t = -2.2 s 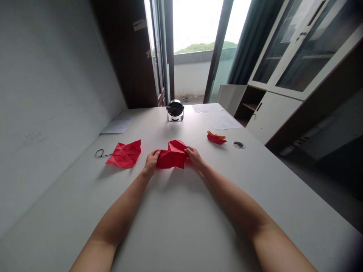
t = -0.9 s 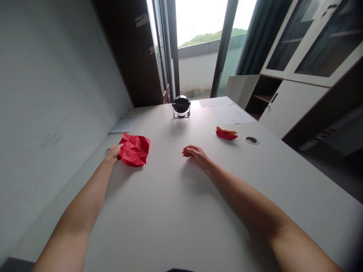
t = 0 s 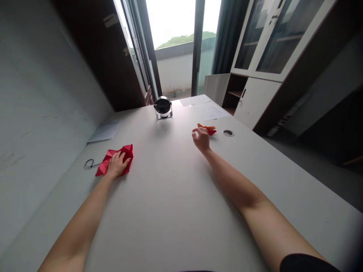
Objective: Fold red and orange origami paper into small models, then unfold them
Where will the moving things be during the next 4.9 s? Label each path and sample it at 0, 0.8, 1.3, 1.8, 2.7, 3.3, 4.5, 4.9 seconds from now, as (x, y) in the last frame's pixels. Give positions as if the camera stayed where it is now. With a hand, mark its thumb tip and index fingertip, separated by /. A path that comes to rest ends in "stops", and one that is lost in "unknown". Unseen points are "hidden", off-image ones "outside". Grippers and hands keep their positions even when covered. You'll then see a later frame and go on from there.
red origami paper: (210, 132) (169, 147) (158, 158) (160, 159) (154, 154) (158, 161) (161, 165) (164, 164)
left hand: (128, 159)/(125, 154) (156, 152)/(157, 149) (160, 157)/(161, 158) (162, 160)/(163, 161) (148, 151)/(150, 153) (158, 153)/(158, 158) (162, 163)/(165, 161) (167, 162)/(166, 165)
right hand: (194, 134)/(192, 133) (180, 149)/(178, 150) (171, 156)/(168, 157) (172, 155)/(169, 151) (176, 149)/(175, 151) (175, 157)/(175, 158) (171, 161)/(172, 158) (174, 155)/(174, 155)

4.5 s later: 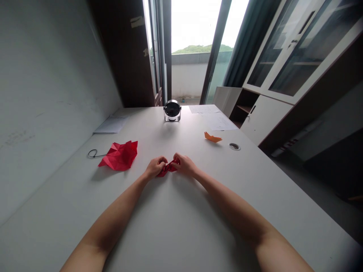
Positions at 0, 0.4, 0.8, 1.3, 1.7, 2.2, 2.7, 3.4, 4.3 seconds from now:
red origami paper: (168, 167) (171, 166) (172, 161) (169, 162) (171, 161) (172, 159) (169, 152) (168, 155) (168, 151)
left hand: (164, 165)/(167, 164) (169, 165)/(168, 168) (168, 167)/(171, 167) (168, 162)/(169, 163) (169, 162)/(170, 164) (167, 159)/(167, 161) (161, 154)/(160, 152) (161, 154)/(160, 153) (152, 150)/(151, 150)
right hand: (174, 164)/(175, 162) (177, 159)/(178, 159) (176, 155)/(178, 156) (172, 161)/(173, 162) (173, 159)/(171, 161) (178, 155)/(178, 158) (181, 151)/(182, 153) (179, 155)/(179, 156) (187, 149)/(188, 152)

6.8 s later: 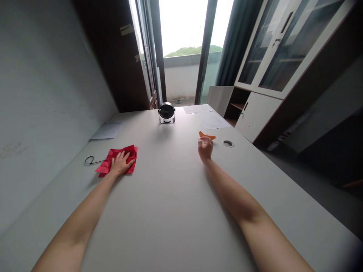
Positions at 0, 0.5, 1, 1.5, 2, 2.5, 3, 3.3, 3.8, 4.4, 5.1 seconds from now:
orange origami paper: (207, 137) (205, 137) (162, 157) (159, 162) (159, 163) (155, 162) (163, 162) (166, 165) (169, 165) (163, 166) (163, 165)
left hand: (133, 160)/(130, 153) (131, 157)/(130, 151) (156, 158)/(158, 155) (156, 162)/(157, 162) (156, 160)/(156, 160) (146, 156)/(146, 158) (159, 161)/(157, 164) (162, 163)/(162, 167) (165, 168)/(167, 172) (162, 162)/(165, 164) (163, 163)/(161, 165)
right hand: (201, 140)/(200, 140) (206, 143)/(206, 137) (170, 160)/(166, 159) (165, 167)/(161, 164) (167, 165)/(165, 164) (168, 160)/(167, 161) (172, 155)/(172, 155) stops

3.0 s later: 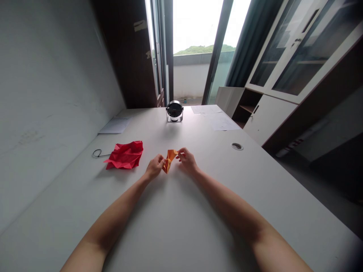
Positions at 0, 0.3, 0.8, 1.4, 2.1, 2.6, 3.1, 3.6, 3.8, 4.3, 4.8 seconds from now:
orange origami paper: (170, 159) (172, 163) (176, 163) (170, 164) (171, 163) (171, 159) (168, 155) stops
left hand: (165, 159)/(163, 161) (168, 161)/(168, 165) (171, 166)/(172, 170) (169, 159)/(171, 162) (169, 161)/(167, 163) (164, 155)/(162, 159) (160, 154)/(160, 157) (161, 154)/(160, 156) (161, 155)/(160, 156) (160, 155)/(158, 153) (153, 151)/(154, 149)

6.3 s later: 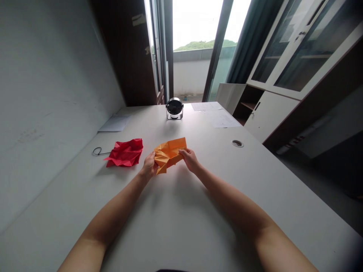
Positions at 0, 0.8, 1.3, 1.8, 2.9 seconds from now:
orange origami paper: (169, 153) (169, 158) (166, 155) (161, 153) (169, 159)
left hand: (155, 150)/(157, 152) (156, 150)/(158, 150) (155, 149)/(154, 148) (147, 145)/(146, 145) (159, 152)/(159, 151)
right hand: (180, 150)/(179, 152) (183, 152)/(183, 151) (179, 152)/(177, 150) (177, 159)/(173, 157) (182, 148)/(182, 146)

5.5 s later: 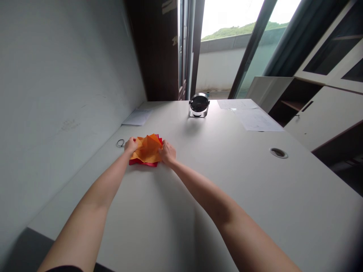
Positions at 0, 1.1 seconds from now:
left hand: (138, 143)/(137, 140) (155, 162)/(155, 150)

